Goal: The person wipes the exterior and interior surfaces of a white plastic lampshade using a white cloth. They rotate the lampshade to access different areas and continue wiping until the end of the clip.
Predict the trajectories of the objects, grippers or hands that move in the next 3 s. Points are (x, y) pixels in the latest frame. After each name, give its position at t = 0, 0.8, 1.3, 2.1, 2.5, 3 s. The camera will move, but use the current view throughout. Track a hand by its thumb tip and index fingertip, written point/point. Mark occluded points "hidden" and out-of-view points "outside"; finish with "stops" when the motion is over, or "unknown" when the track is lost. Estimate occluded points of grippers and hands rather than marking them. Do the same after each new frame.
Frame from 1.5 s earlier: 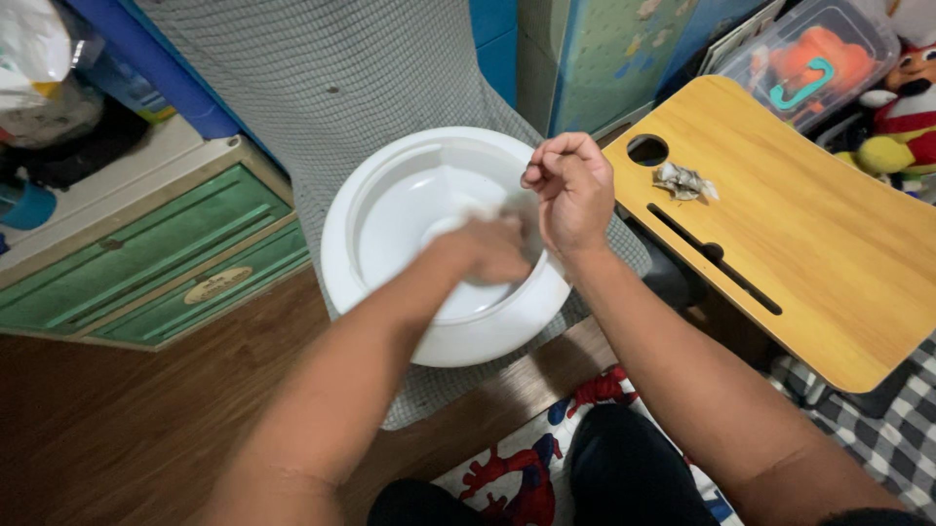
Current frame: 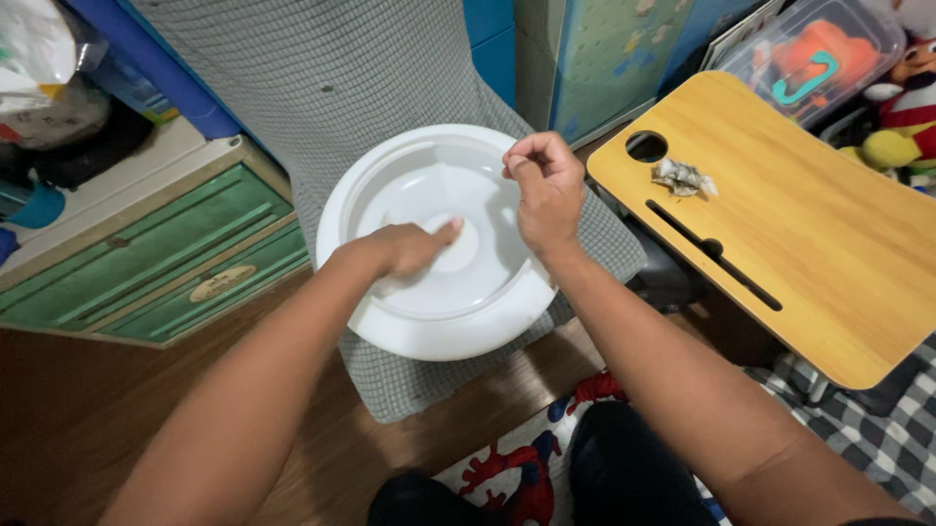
white wiping cloth: hidden (440, 214) (423, 237) (441, 239) (456, 263) hidden
left hand: (457, 225)/(431, 253) (467, 228)/(437, 207) (378, 207)/(380, 178) (388, 210)/(385, 188) (394, 217)/(387, 194) (396, 215)/(385, 194)
right hand: (513, 157)/(511, 156) (501, 161)/(498, 161) (447, 228)/(430, 218) (447, 241)/(453, 232) (443, 247)/(458, 238) (433, 242)/(428, 233)

